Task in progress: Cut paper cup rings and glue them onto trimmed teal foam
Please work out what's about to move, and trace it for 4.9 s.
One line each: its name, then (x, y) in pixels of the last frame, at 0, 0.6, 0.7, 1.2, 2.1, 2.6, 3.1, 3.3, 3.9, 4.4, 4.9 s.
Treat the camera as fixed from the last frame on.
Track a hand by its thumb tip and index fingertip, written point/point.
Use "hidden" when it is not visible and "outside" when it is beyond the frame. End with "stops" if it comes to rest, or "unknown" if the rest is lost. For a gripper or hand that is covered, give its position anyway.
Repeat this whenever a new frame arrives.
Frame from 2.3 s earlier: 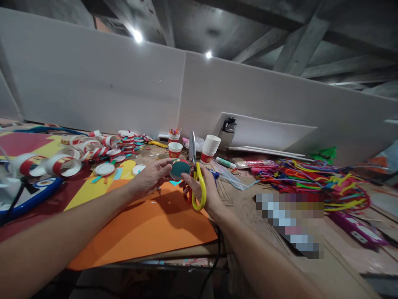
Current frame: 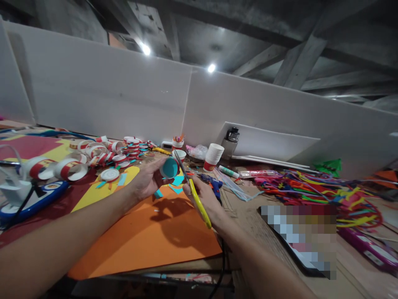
right hand: (181, 186)/(185, 189) (181, 187)/(186, 191) (181, 187)/(186, 191) (180, 188)/(186, 191) (181, 186)/(186, 191) (180, 187)/(188, 194) (181, 189)/(187, 194) (180, 190)/(188, 195) (181, 190)/(190, 195) (181, 190)/(190, 195) (182, 189)/(188, 193)

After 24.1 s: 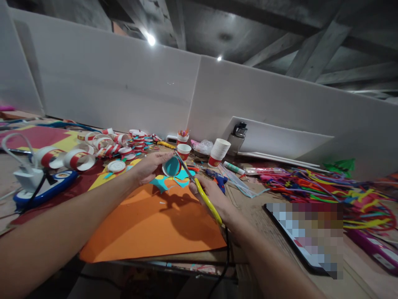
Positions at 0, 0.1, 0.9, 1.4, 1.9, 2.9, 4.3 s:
right hand: (188, 184)/(195, 191) (188, 184)/(194, 191) (190, 182)/(197, 190) (189, 182)/(195, 188) (189, 183)/(189, 185) (189, 181)/(192, 186) (188, 184)/(195, 189)

